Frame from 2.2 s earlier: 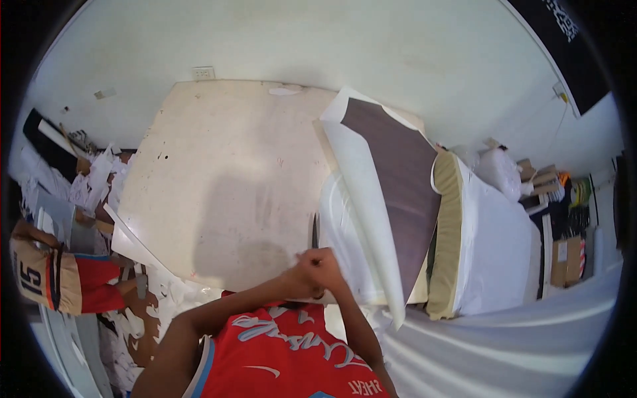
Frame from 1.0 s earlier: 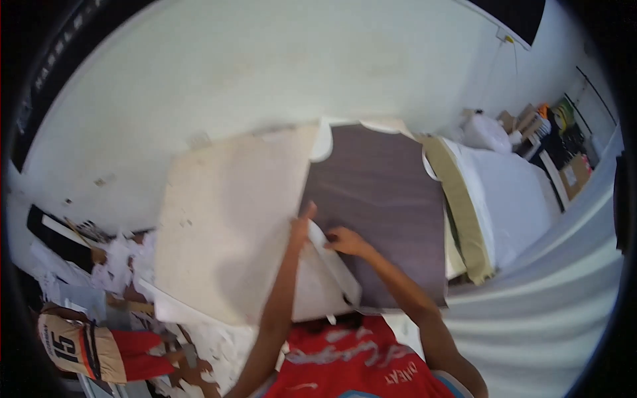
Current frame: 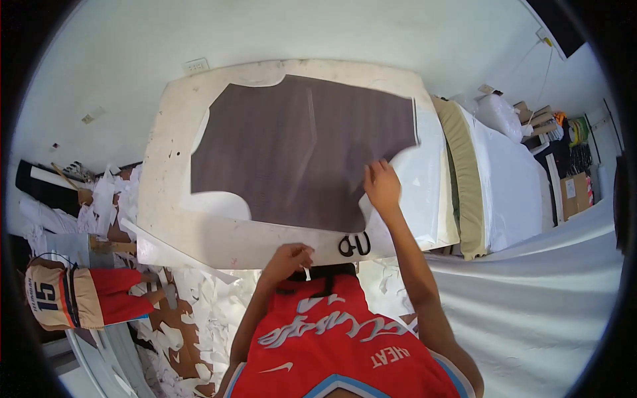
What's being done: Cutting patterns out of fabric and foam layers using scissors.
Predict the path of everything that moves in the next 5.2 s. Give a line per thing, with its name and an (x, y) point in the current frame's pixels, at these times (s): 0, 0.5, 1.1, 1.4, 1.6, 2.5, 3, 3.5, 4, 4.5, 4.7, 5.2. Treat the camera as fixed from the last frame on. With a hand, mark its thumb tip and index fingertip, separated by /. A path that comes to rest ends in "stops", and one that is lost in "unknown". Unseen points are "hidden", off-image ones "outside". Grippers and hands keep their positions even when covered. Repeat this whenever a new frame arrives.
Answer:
black scissors: (353, 239) (350, 249) (267, 248) (256, 243) (260, 246) (262, 230) (258, 211) (244, 158) (267, 197) (249, 196) (238, 191) (213, 190)
brown shirt pattern sheet with white backing: (299, 149) (286, 143) (260, 139) (256, 139) (255, 146) (255, 141) (243, 140) (239, 138) (241, 137) (238, 139) (235, 137) (228, 136)
left hand: (305, 251)/(308, 248) (253, 202)/(249, 183) (256, 206)/(250, 193) (256, 206)/(249, 193) (257, 206)/(249, 194) (254, 206)/(245, 194) (255, 206)/(243, 194) (251, 205)/(240, 197) (244, 205)/(240, 201) (245, 205)/(242, 204) stops
right hand: (366, 173)/(370, 171) (356, 277)/(362, 267) (277, 268)/(286, 275) (267, 260)/(278, 270) (271, 260)/(284, 270) (284, 252)/(299, 260) (296, 225)/(310, 227) (297, 168)/(304, 163) (314, 200)/(318, 199) (290, 201)/(303, 198) (282, 193)/(294, 188) (251, 185)/(261, 177)

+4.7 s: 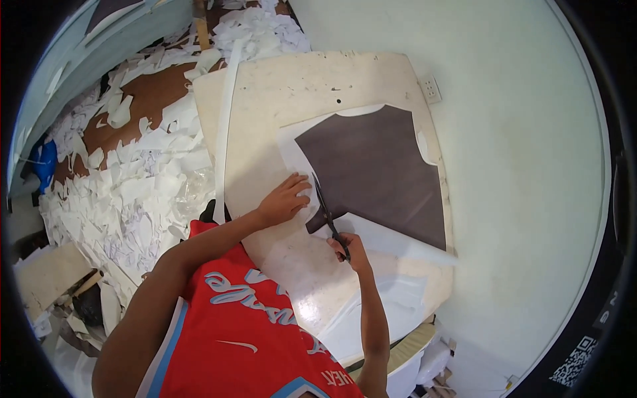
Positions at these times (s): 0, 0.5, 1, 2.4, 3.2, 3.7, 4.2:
black scissors: (328, 217) (324, 186) (307, 161) (284, 236) (296, 222) (295, 218) (284, 239)
brown shirt pattern sheet with white backing: (376, 179) (376, 170) (378, 168) (388, 236) (387, 236) (387, 230) (395, 234)
left hand: (303, 204)/(304, 203) (305, 205)/(304, 202) (305, 209)/(301, 205) (309, 204)/(300, 205) (302, 204)/(291, 202) (270, 172)/(269, 172) (316, 196)/(331, 212)
right hand: (328, 240)/(336, 249) (327, 204)/(338, 213) (305, 182)/(315, 187) (272, 244)/(262, 255) (285, 225)/(277, 237) (267, 236)/(276, 248) (276, 273)/(286, 268)

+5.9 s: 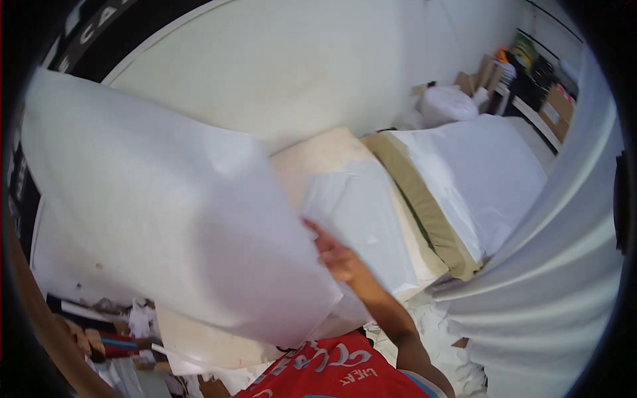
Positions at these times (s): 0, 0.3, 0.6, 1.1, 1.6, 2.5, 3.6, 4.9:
brown shirt pattern sheet with white backing: (189, 214) (282, 158) (312, 175) (312, 220) (318, 211) (385, 217) (398, 198) (417, 209)
right hand: (325, 259)/(303, 219) (466, 201)/(460, 168) (442, 199)/(440, 186) (432, 241)/(433, 223) (486, 217)/(486, 193) (454, 186)/(466, 186) (494, 203)/(498, 199) (473, 218)/(478, 208)

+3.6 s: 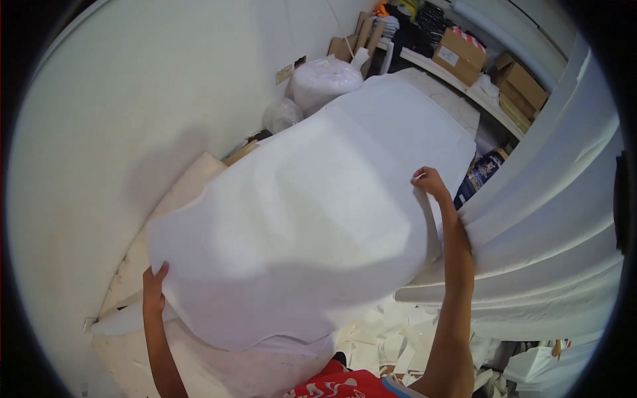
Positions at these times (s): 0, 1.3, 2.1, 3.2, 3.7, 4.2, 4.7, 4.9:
brown shirt pattern sheet with white backing: (294, 234) (322, 238) (319, 220) (365, 191) (359, 191) (378, 164) (386, 161) (386, 161)
left hand: (165, 264)/(165, 258) (239, 308)/(252, 310) (244, 335)/(246, 327) (246, 347)/(249, 340) (251, 352)/(255, 344) (242, 361)/(244, 353) (231, 375)/(231, 366) (204, 378)/(195, 376)
right hand: (410, 182)/(414, 175) (390, 205)/(393, 191) (372, 201)/(380, 185) (382, 194)/(389, 183) (379, 197)/(388, 184) (368, 202)/(378, 187) (371, 185)/(377, 172) (346, 222)/(347, 206)

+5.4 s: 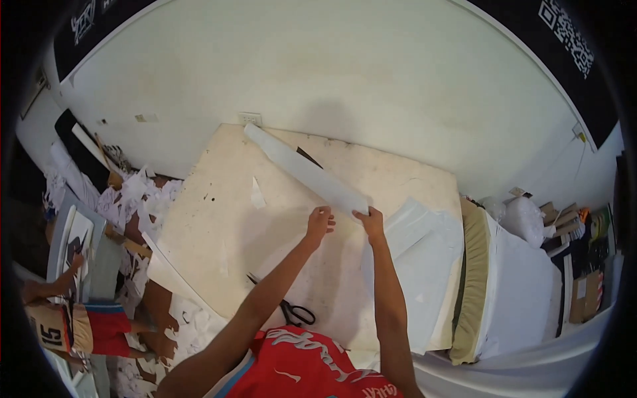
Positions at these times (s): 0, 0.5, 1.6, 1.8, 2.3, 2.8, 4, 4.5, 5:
curled brown shirt pattern sheet with white backing: (311, 174) (270, 227) (398, 252) (478, 261) (568, 332) (551, 298) (457, 284) (473, 286) (492, 290)
left hand: (326, 207)/(326, 209) (284, 261)/(277, 234) (403, 181)/(404, 142) (506, 186)/(521, 168) (603, 242)/(607, 245) (550, 226)/(554, 227) (404, 259)/(396, 237) (419, 270)/(413, 250) (407, 275)/(397, 264)
right hand: (357, 211)/(362, 209) (313, 296)/(304, 286) (535, 220)/(537, 217) (586, 263)/(587, 263) unknown

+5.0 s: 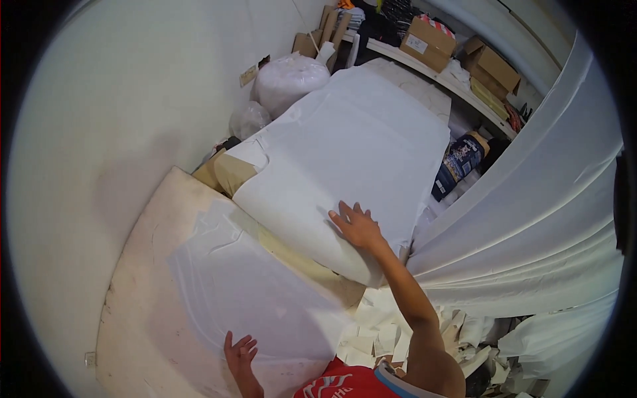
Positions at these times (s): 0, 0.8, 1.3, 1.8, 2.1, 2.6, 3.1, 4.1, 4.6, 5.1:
curled brown shirt pattern sheet with white backing: (328, 194) (396, 177) (381, 158) (369, 156) (365, 161) (365, 161) (377, 157) (345, 162) (336, 162) (336, 162)
left hand: (239, 343)/(229, 332) (229, 359)/(225, 346) (236, 349)/(234, 339) (244, 345)/(240, 335) (269, 348)/(257, 329) (381, 225)/(380, 202) (363, 223)/(361, 206) (361, 224)/(355, 206) (358, 212)/(355, 198) (396, 221)/(377, 199)
right hand: (335, 210)/(347, 197) (379, 184)/(393, 182) (373, 196)/(382, 187) (368, 200)/(376, 188) (431, 201)/(427, 197) (461, 176)/(454, 178) (444, 129)/(444, 124) (375, 114)/(381, 112) (368, 103)/(376, 92) (361, 134)/(362, 122)

